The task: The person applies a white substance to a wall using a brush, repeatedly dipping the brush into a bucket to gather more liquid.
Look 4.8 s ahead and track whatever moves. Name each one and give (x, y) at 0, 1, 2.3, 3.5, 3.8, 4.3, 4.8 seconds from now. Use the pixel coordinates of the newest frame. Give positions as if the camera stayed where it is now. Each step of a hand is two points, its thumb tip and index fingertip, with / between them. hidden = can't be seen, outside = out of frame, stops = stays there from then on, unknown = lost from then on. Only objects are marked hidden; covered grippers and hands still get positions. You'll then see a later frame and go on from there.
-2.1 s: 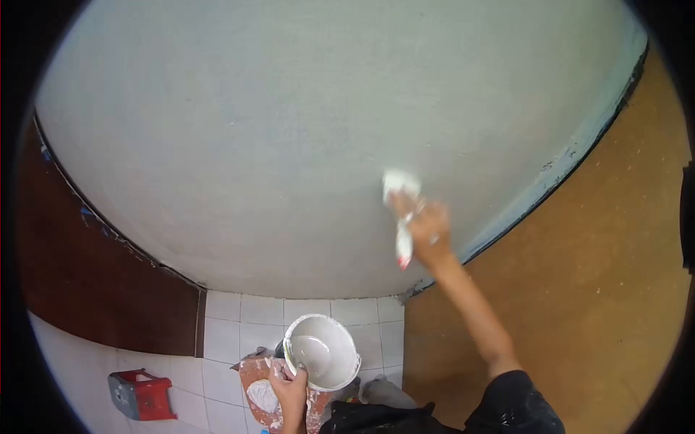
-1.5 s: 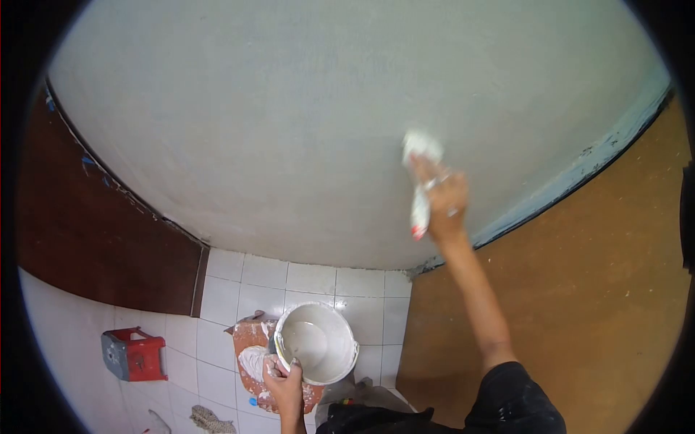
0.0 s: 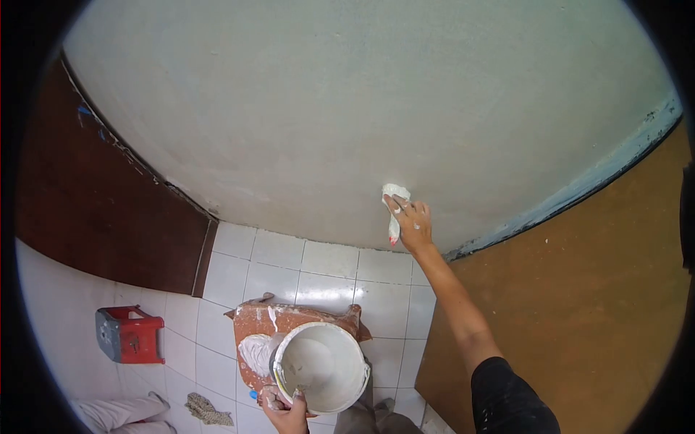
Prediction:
paintbrush with red-tipped handle: (395, 210) (411, 181) (577, 343) (603, 295) (597, 297) (582, 285) (536, 287)
black bucket with white-coated interior: (319, 368) (318, 382) (524, 351) (570, 302) (570, 308) (582, 285) (543, 290)
left hand: (299, 387)/(287, 387) (299, 402)/(287, 396) (477, 386)/(456, 365) (527, 275)/(512, 280) (552, 289)/(532, 302) (575, 304)/(563, 311) (529, 311)/(514, 321)
right hand: (400, 214)/(387, 196) (406, 183)/(400, 163) (578, 333)/(572, 309) (600, 286)/(600, 267) (592, 290)/(592, 270) (579, 280)/(578, 265) (533, 283)/(527, 275)

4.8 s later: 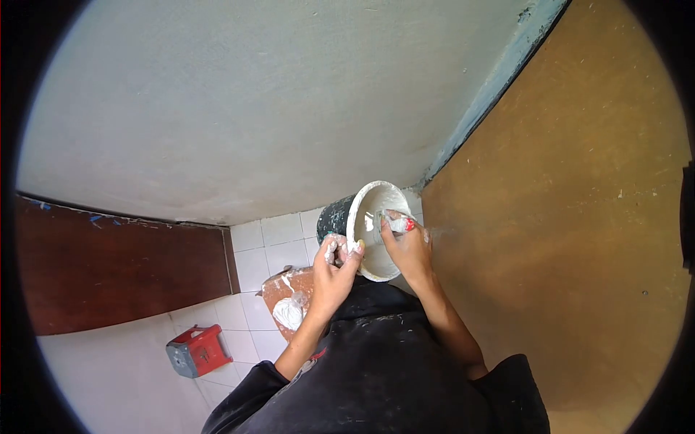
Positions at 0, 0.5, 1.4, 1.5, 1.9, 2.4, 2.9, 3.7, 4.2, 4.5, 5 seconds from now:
paintbrush with red-tipped handle: (395, 222) (411, 227) (425, 237) (425, 234) (428, 242) (415, 239) (434, 244) hidden hidden hidden hidden
black bucket with white-coated interior: (372, 230) (375, 234) (379, 239) (380, 238) (381, 242) (379, 247) (387, 257) (314, 236) (319, 232) (312, 234) (306, 235)
left hand: (360, 246)/(349, 253) (357, 240)/(346, 252) (356, 250)/(348, 255) (356, 249)/(348, 254) (356, 250)/(348, 248) (368, 263)/(355, 265) (371, 271)/(360, 272) (295, 254)/(288, 248) (298, 251)/(291, 246) (293, 254)/(285, 247) (284, 254)/(279, 247)
right hand: (385, 222)/(388, 215) (405, 225)/(408, 214) (418, 233)/(422, 224) (419, 232)/(424, 223) (418, 238)/(421, 227) (406, 239)/(409, 225) (427, 241)/(433, 229) unknown

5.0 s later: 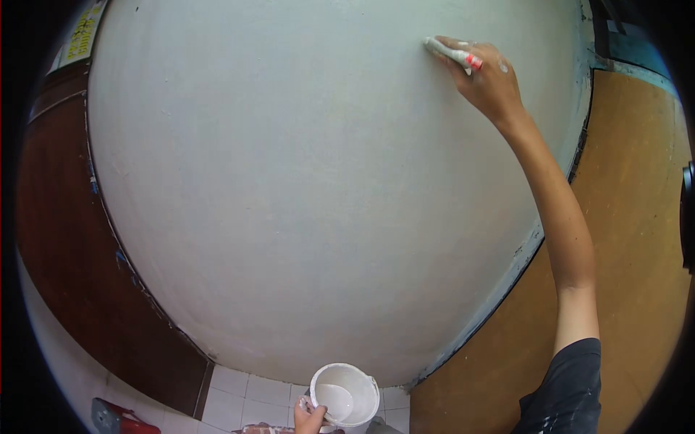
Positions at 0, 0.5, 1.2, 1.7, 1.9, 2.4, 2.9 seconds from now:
paintbrush with red-tipped handle: (451, 53) (429, 174) (418, 193) (396, 236) (420, 145) (429, 64) (391, 143)
black bucket with white-coated interior: (344, 395) (338, 401) (331, 406) (323, 406) (324, 406) (323, 400) (333, 394)
left hand: (321, 405)/(314, 398) (317, 412)/(311, 405) (308, 420)/(302, 415) (303, 421)/(297, 413) (304, 420)/(298, 413) (305, 412)/(298, 407) (311, 405)/(306, 400)
right hand: (455, 65)/(438, 41) (434, 183)/(416, 158) (420, 207)/(404, 179) (403, 240)/(383, 218) (426, 151)/(407, 119) (433, 83)/(425, 66) (393, 154)/(383, 142)

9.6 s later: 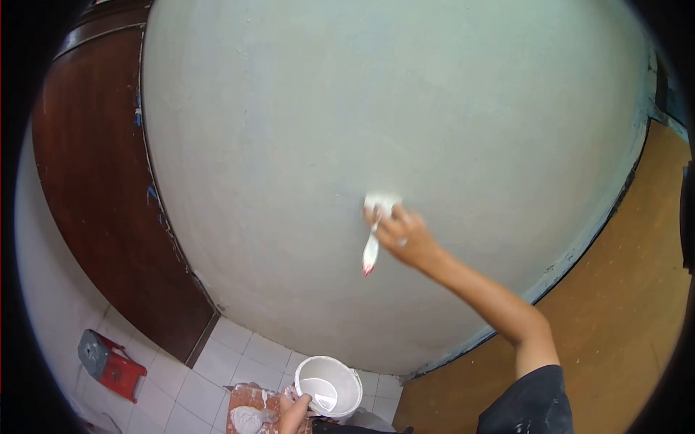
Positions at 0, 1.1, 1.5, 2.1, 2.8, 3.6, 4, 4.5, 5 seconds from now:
paintbrush with red-tipped handle: (376, 228) (389, 205) (375, 223) (352, 280) (360, 312) (436, 414) (427, 430) (428, 431) (412, 424)
black bucket with white-coated interior: (328, 387) (322, 391) (317, 393) (310, 391) (313, 387) (396, 411) (415, 429) outside (413, 432)
left hand: (306, 394)/(302, 392) (304, 403)/(298, 393) (300, 404)/(293, 396) (292, 403)/(285, 398) (295, 401)/(286, 398) (377, 433)/(365, 422) outside outside outside
right hand: (383, 224)/(370, 209) (394, 204)/(385, 179) (380, 231)/(370, 206) (359, 282)/(349, 265) (357, 318)/(359, 303) (425, 415)/(430, 406) (418, 433)/(426, 423) (420, 433)/(428, 424) (412, 425)/(416, 424)

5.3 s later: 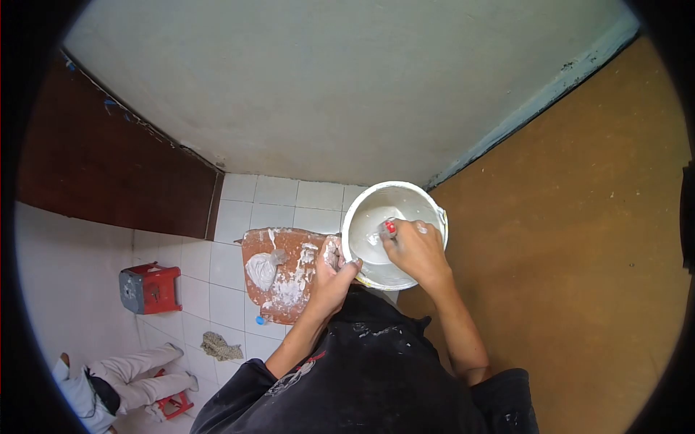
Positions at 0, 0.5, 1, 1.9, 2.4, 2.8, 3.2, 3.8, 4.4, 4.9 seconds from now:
paintbrush with red-tipped handle: (386, 230) (361, 197) (363, 179) (363, 182) (366, 188) (360, 187) (377, 194) (385, 195) (397, 193) (389, 202)
black bucket with white-coated interior: (394, 235) (381, 211) (371, 197) (368, 200) (363, 201) (363, 206) (351, 196) (353, 198) (343, 198) (338, 205)
left hand: (358, 261)/(352, 241) (345, 232)/(344, 215) (344, 222)/(338, 208) (341, 225)/(335, 207) (338, 221)/(330, 210) (340, 229)/(330, 219) (339, 223)/(327, 215) (346, 225)/(330, 224) (341, 225)/(325, 227) (344, 232)/(329, 229)
right hand: (387, 235)/(393, 232) (354, 203)/(366, 201) (352, 183)/(364, 183) (354, 181)/(363, 185) (356, 189)/(365, 193) (349, 189)/(356, 190) (372, 195)/(374, 188) (377, 195)/(382, 189) (383, 183)/(403, 197) (382, 194)/(390, 199)

